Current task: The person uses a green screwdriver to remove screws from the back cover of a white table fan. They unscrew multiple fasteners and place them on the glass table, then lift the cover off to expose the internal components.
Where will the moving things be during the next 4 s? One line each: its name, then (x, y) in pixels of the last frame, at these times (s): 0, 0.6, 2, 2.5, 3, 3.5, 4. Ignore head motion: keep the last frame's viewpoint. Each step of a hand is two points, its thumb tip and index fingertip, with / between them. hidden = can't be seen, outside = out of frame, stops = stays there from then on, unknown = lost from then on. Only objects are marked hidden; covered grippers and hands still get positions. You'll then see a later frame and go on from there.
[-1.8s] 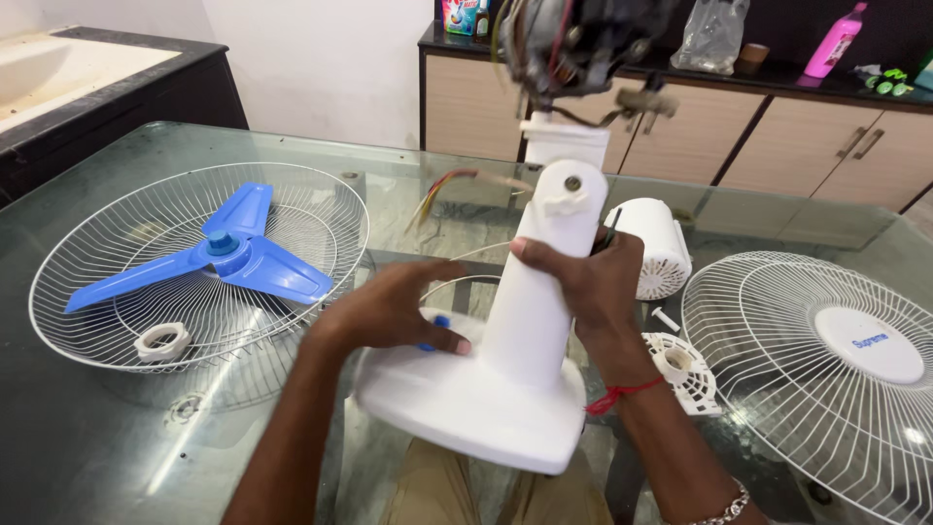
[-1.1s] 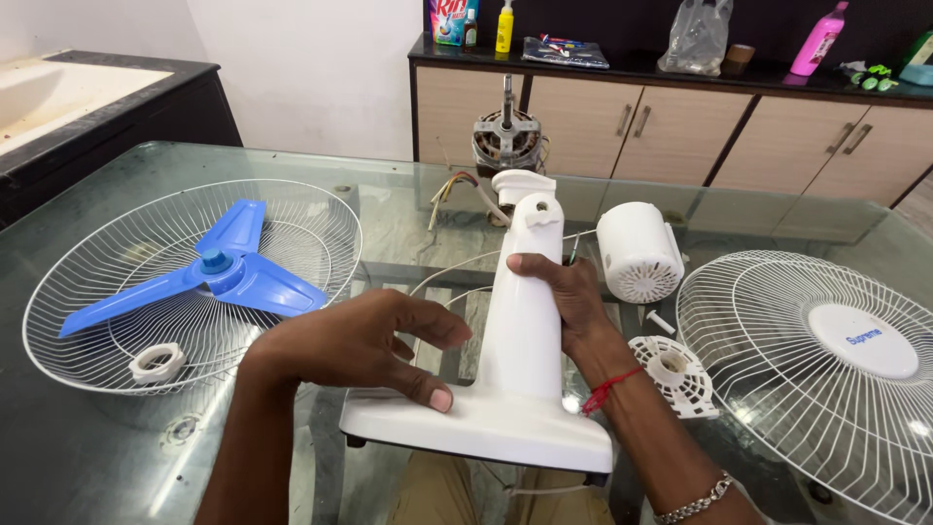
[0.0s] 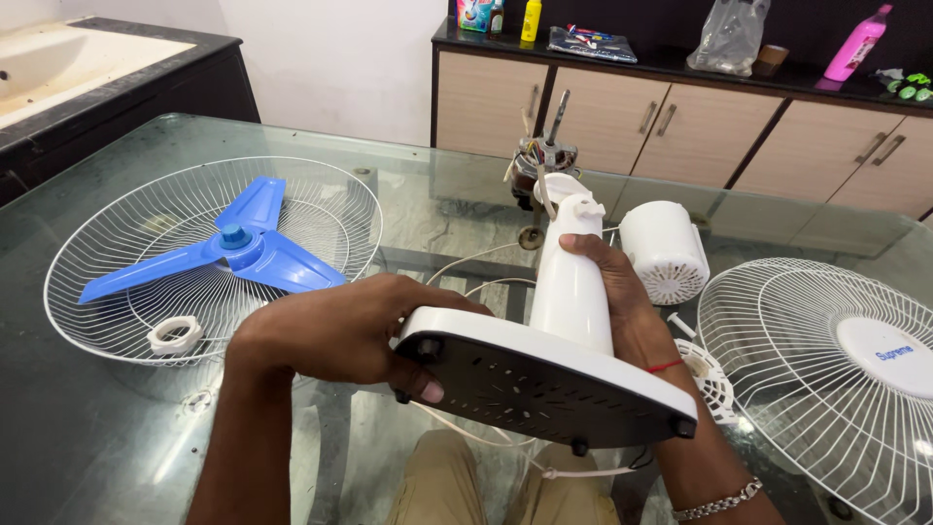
white table fan body with black base and motor: (561, 343) (569, 349) (518, 345) (528, 355) (527, 353) (521, 350) (525, 345)
left hand: (436, 409)/(495, 318) (420, 400)/(456, 345) (403, 362)/(439, 317) (469, 138)/(467, 127) (500, 142)/(498, 163) (461, 185)/(473, 197) (463, 206)/(457, 218)
right hand: (565, 240)/(549, 240) (579, 251)/(571, 277) (545, 265)/(520, 293) (550, 266)/(520, 294) (541, 257)/(515, 275) (538, 267)/(517, 291) (543, 262)/(524, 285)

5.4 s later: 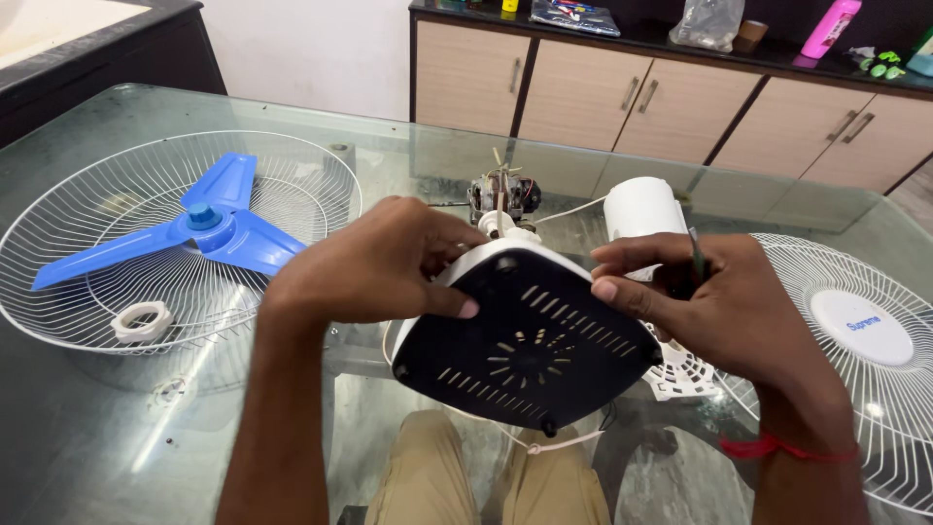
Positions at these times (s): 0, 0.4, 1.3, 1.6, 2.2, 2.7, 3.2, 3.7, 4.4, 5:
white table fan body with black base and motor: (525, 324) (529, 330) (561, 336) (567, 333) (568, 332) (564, 328) (578, 297) (585, 296) (589, 300) (589, 306)
green screwdriver: (698, 262) (683, 263) (741, 276) (748, 254) (801, 189) (757, 252) (587, 367) (578, 364) (576, 364) (562, 372)
left hand: (464, 320)/(490, 259) (552, 267)/(551, 194) (526, 266)/(529, 253) (508, 301)/(538, 248) (495, 309)/(524, 249) (510, 319)/(525, 248) (499, 316)/(531, 245) (515, 315)/(537, 248) stops
right hand: (598, 288)/(604, 271) (610, 285)/(605, 274) (719, 298)/(725, 231) (748, 264)/(818, 138) (778, 175)/(746, 165) (722, 248)/(687, 229) (657, 372)/(555, 322) (620, 391)/(553, 317) (612, 376)/(562, 325) (581, 427)/(564, 337)

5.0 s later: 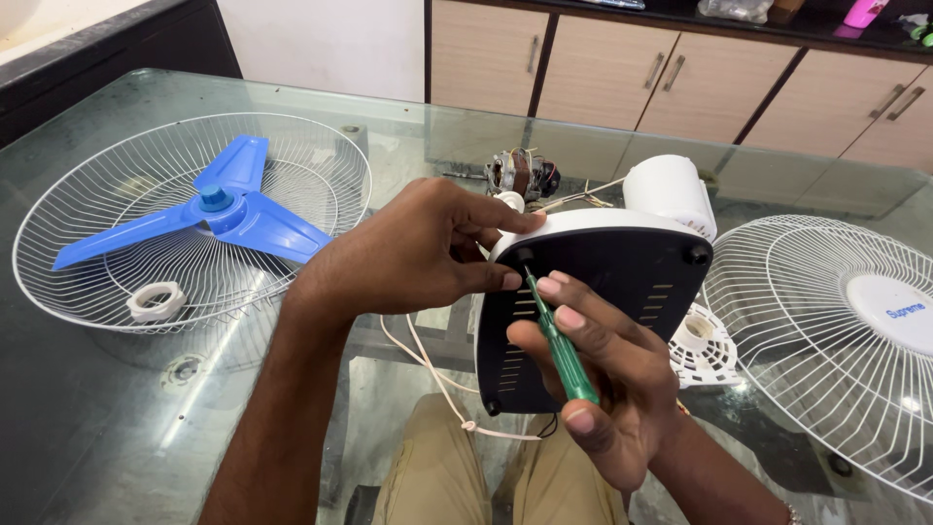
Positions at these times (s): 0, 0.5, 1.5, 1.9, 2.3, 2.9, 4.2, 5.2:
white table fan body with black base and motor: (592, 280) (589, 286) (588, 289) (586, 290) (573, 300) (583, 291) stops
green screwdriver: (561, 344) (556, 350) (566, 353) (555, 373) (574, 337) (551, 358) (567, 350) (559, 350)
right hand: (580, 399)/(564, 310) (572, 411)/(555, 305) (588, 411)/(561, 323) (560, 415)/(542, 338) (531, 368)/(579, 371) (564, 416)/(547, 340) (600, 405)/(601, 346) (589, 417)/(571, 348)

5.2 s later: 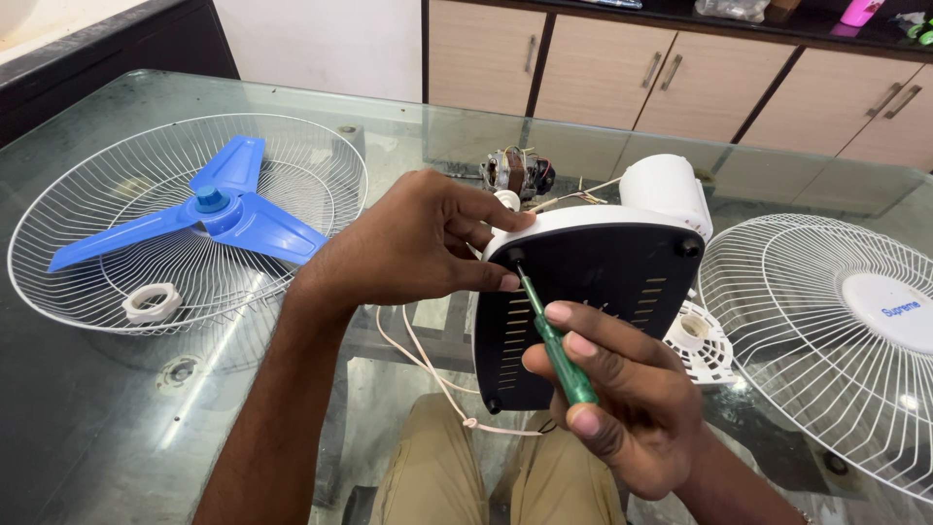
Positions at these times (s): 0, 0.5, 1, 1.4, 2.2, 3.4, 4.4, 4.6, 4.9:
right hand: (585, 413)/(567, 345) (525, 392)/(557, 391) (543, 385)/(559, 399) (535, 399)/(569, 408) (540, 402)/(567, 383) (571, 411)/(560, 347) (550, 413)/(564, 373) (517, 406)/(560, 409) (540, 405)/(551, 411)

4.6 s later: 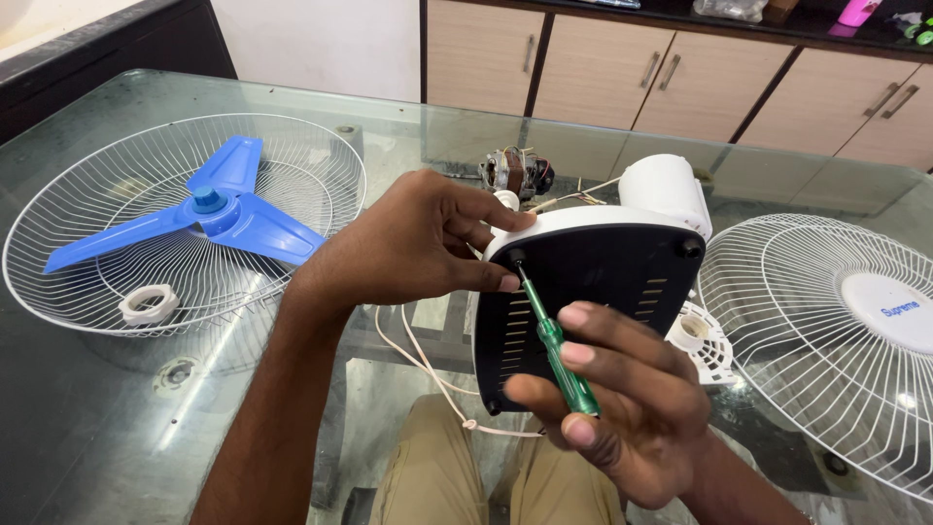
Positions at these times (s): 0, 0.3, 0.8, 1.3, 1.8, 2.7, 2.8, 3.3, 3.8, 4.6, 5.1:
left hand: (511, 289)/(532, 224) (510, 286)/(531, 221) (508, 287)/(532, 223) (510, 287)/(531, 220) (511, 289)/(532, 222) (509, 288)/(538, 232) (510, 286)/(538, 241) (511, 281)/(527, 259) (511, 287)/(532, 263) stops
right hand: (517, 405)/(561, 408) (540, 404)/(551, 410) (544, 378)/(566, 384) (534, 403)/(563, 401) (528, 383)/(567, 400) (529, 384)/(559, 404) (534, 391)/(562, 403) (530, 388)/(556, 401) (545, 374)/(567, 391) (530, 387)/(557, 405) (547, 368)/(558, 388)

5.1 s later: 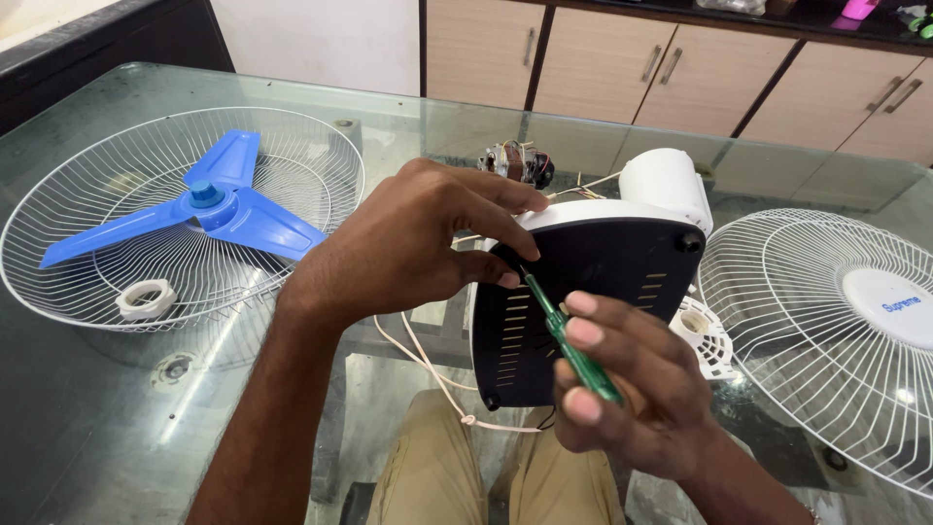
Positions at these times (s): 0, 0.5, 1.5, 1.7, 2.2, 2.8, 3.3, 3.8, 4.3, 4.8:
green screwdriver: (567, 335) (566, 335) (562, 331) (559, 329) (556, 339) (559, 340) (556, 343) (555, 335) (549, 344) (549, 342)
left hand: (516, 274)/(535, 256) (512, 283)/(539, 222) (509, 282)/(535, 234) (505, 279)/(526, 243) (505, 274)/(521, 253) stops
right hand: (550, 358)/(562, 377) (537, 369)/(561, 390) (556, 365)/(596, 382) (562, 357)/(586, 376) (533, 387)/(554, 407) (534, 379)/(555, 401) (525, 376)/(546, 404) (547, 365)/(555, 389) (522, 384)/(541, 407) (518, 383)/(550, 416)

